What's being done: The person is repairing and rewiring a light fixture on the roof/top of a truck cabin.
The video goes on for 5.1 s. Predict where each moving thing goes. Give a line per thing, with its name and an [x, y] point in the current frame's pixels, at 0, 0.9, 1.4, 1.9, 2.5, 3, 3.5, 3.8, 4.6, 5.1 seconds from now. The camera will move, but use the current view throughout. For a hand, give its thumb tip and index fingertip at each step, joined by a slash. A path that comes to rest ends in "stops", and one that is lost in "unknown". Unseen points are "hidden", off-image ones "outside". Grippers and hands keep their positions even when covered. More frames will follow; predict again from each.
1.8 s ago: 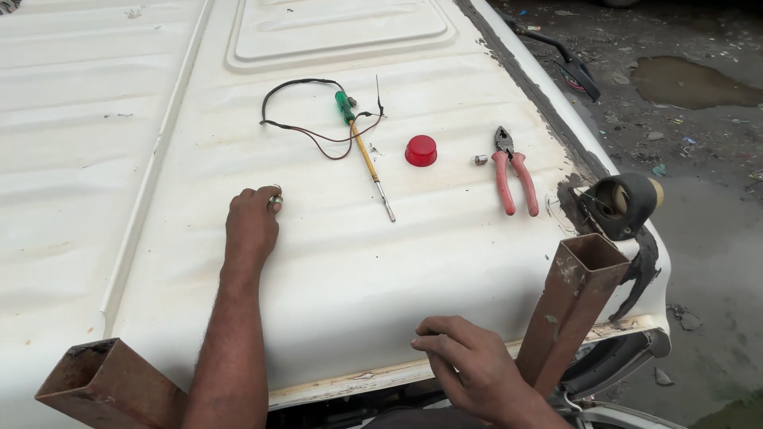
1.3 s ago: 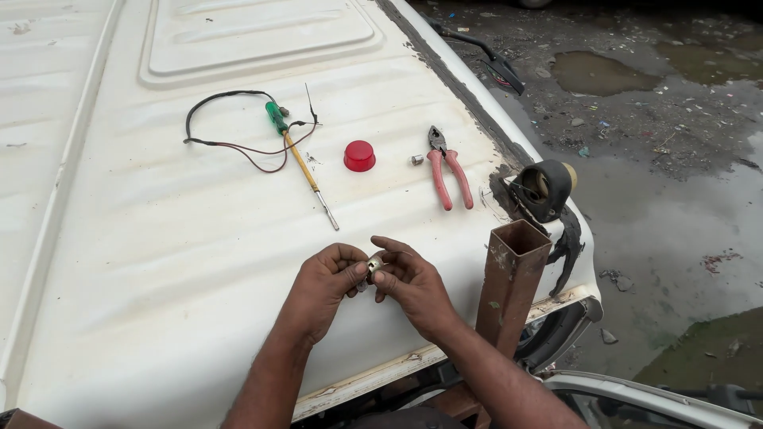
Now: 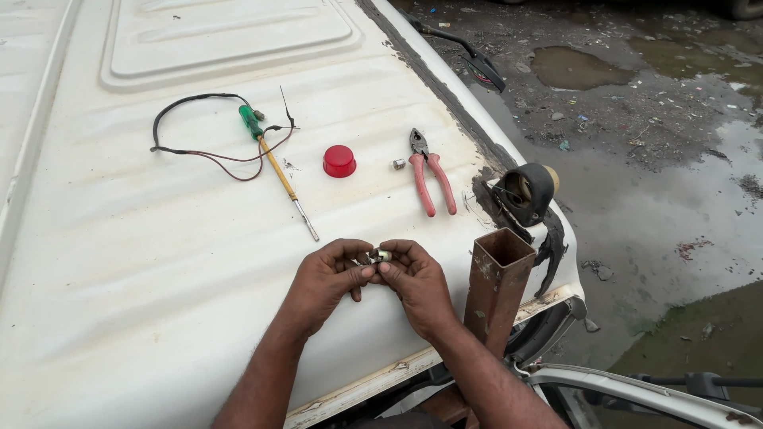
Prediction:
small metal bulb socket: [381, 256] [397, 208] [363, 193] [357, 186] [561, 313] [517, 215] [477, 176] [473, 171] [467, 176] [474, 180]
short thin black wire: [360, 262] [337, 174] [334, 146] [335, 152] [393, 164] hidden hidden hidden hidden hidden
small metal spring with contact disc: [367, 261] hidden hidden [327, 184] hidden hidden hidden hidden hidden hidden
left hand: [371, 268]/[373, 251] [330, 175]/[335, 177] [329, 153]/[334, 156] [328, 159]/[333, 160] [391, 165]/[403, 176] [503, 200]/[497, 207] [474, 177]/[468, 170] [468, 171]/[467, 167] [457, 174]/[467, 171] [472, 179]/[473, 175]
right hand: [384, 264]/[381, 248] [389, 213]/[395, 198] [353, 198]/[360, 188] [348, 191]/[358, 183] [548, 321]/[565, 311] [510, 227]/[537, 207] [503, 212]/[510, 191] [501, 206]/[504, 182] [490, 199]/[493, 188] [492, 197]/[495, 188]

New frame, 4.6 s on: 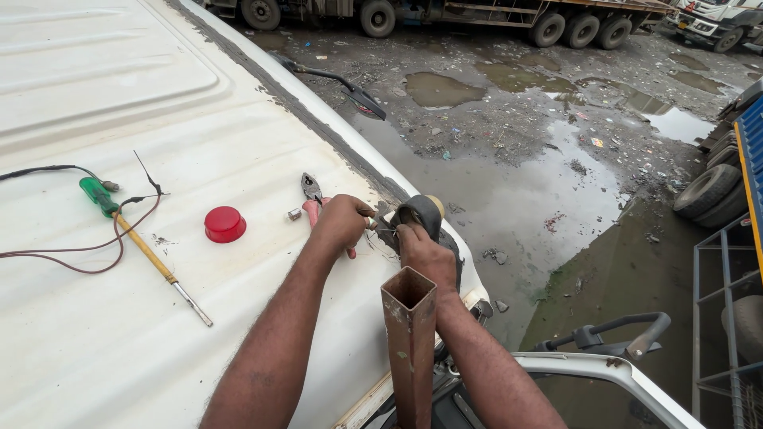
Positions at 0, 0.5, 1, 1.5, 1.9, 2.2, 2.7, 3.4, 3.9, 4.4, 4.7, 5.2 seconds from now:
small metal bulb socket: [374, 223] [382, 226] [392, 225] [391, 224] [391, 221] [392, 220] [399, 222] [395, 218] [396, 214] [403, 218] [411, 230] [416, 231]
left hand: [365, 221]/[374, 215] [380, 224]/[380, 218] [391, 224]/[386, 220] [388, 219]/[390, 217] [387, 217]/[392, 214] [388, 217]/[392, 211] [392, 219]/[393, 216] [393, 214]/[390, 212] [397, 210]/[394, 211] [400, 219]/[400, 219] [403, 236]/[403, 238] [404, 235]/[401, 243]
right hand: [402, 240]/[403, 228] [403, 238]/[404, 228] [406, 239]/[409, 220] [405, 237]/[406, 222] [400, 237]/[407, 233] [403, 238]/[410, 236] [402, 238]/[410, 234] [405, 236]/[408, 216] [406, 235]/[410, 216] [414, 246]/[414, 231] [420, 251]/[405, 246] [422, 254]/[411, 259]

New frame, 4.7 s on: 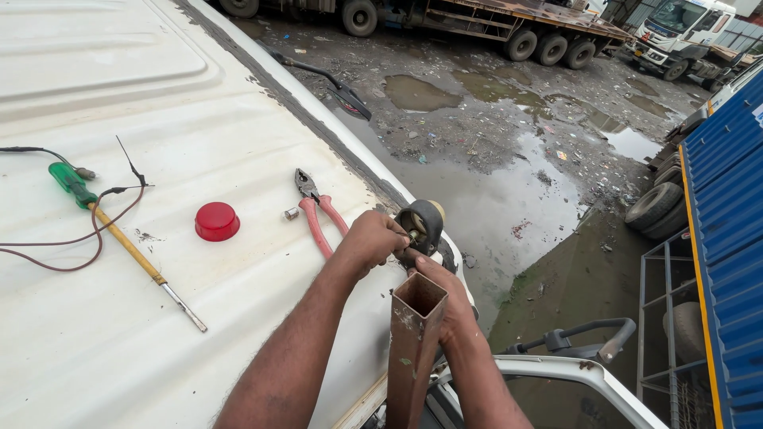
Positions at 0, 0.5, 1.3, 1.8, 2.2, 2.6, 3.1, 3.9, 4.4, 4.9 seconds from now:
small metal bulb socket: [412, 235] [418, 235] [435, 226] stops
short thin black wire: hidden hidden [413, 283] [415, 270] [416, 259] hidden hidden [422, 273] [428, 273] [434, 272]
left hand: [405, 241]/[404, 243] [406, 239]/[402, 248] [419, 247]/[417, 257] [401, 225]/[405, 223] [415, 229]/[415, 228] [434, 238]/[432, 233] [430, 250]/[433, 246] stops
right hand: [421, 256]/[405, 250] [422, 259]/[411, 264] [428, 263]/[418, 259] [432, 263]/[422, 260] [432, 261]/[422, 258] [437, 261]/[426, 259] [438, 264]/[426, 265] [440, 260]/[441, 262] [445, 258]/[448, 252] [434, 284]/[438, 272]

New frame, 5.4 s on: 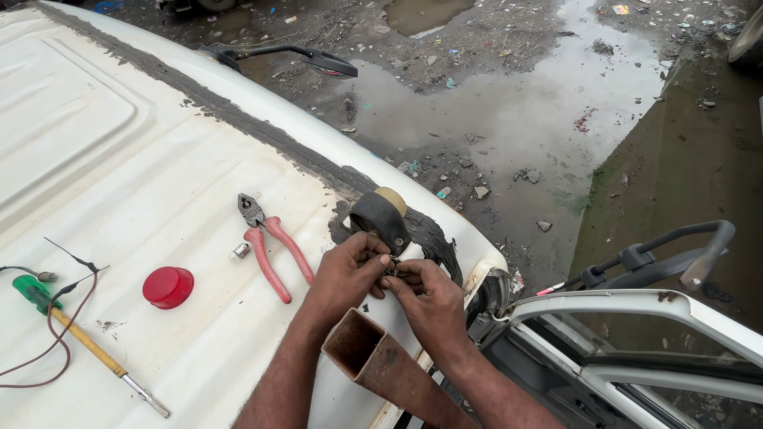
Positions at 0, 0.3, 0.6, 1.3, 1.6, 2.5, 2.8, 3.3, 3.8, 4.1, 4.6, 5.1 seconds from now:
short thin black wire: [392, 268] [408, 285] [417, 325] [447, 279] hidden hidden hidden hidden hidden hidden hidden hidden
small metal spring with contact disc: [391, 267] hidden hidden hidden [394, 256] [413, 258] hidden hidden hidden hidden hidden [396, 255]
right hand: [389, 281]/[399, 270] [420, 301]/[418, 294] [456, 333]/[443, 331] [459, 300]/[453, 284] [389, 273]/[395, 252] [415, 262]/[416, 250] [403, 260]/[410, 235] [392, 257]/[394, 248] [416, 254]/[415, 251] [396, 261]/[399, 250] [428, 271]/[427, 245] [403, 262]/[417, 216]

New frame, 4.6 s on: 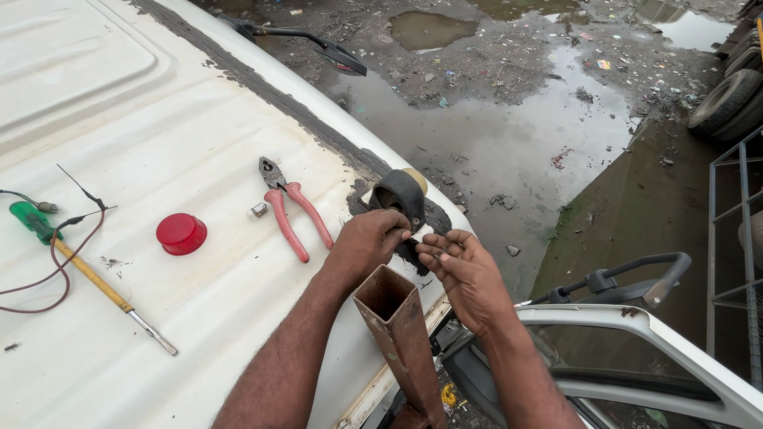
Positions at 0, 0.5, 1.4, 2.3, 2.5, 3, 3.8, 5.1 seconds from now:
small metal spring with contact disc: hidden [416, 237] hidden [440, 233] [432, 223] hidden hidden hidden
left hand: [407, 232]/[403, 230] [409, 235]/[409, 230] [411, 237]/[411, 233] [405, 234]/[401, 221] [393, 214]/[397, 201] [296, 159]/[301, 144] [286, 178]/[281, 172] [267, 172]/[267, 171]
right hand: [444, 256]/[445, 233] [422, 246]/[441, 204] [412, 247]/[429, 195] [444, 240]/[455, 211] [439, 229]/[446, 200] [343, 182]/[340, 149] [293, 235]/[288, 202] [294, 237]/[290, 208]

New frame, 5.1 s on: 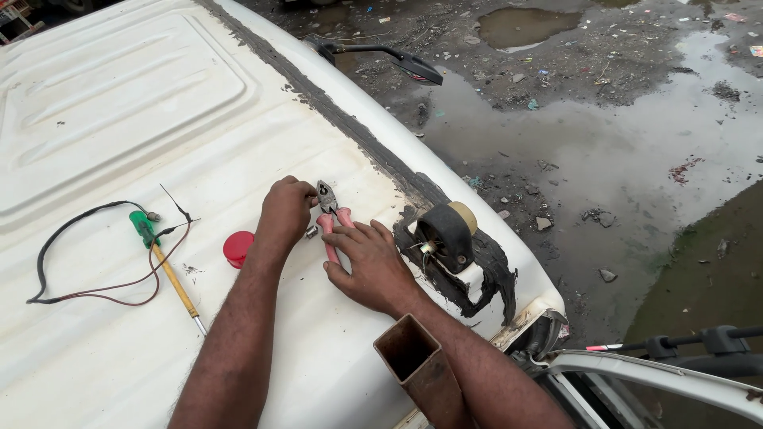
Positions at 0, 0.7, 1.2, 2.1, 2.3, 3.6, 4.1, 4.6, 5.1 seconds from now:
small metal spring with contact disc: hidden [428, 281] [450, 273] [439, 272] [439, 273] [425, 268] [425, 267] [426, 266] [431, 265]
left hand: [312, 197]/[313, 196] [421, 286]/[422, 272] [396, 250]/[411, 246] [418, 262]/[424, 256] [418, 263]/[423, 258] [417, 264]/[426, 257] [419, 266]/[427, 258] [419, 271]/[430, 253] [428, 271]/[424, 248]
right hand: [328, 267]/[328, 236] [436, 293]/[436, 267] [459, 287]/[451, 268] [449, 279]/[444, 267] [446, 280]/[441, 267] [430, 279]/[435, 260] [429, 278]/[432, 264] [434, 273]/[431, 264] [441, 267]/[433, 262]

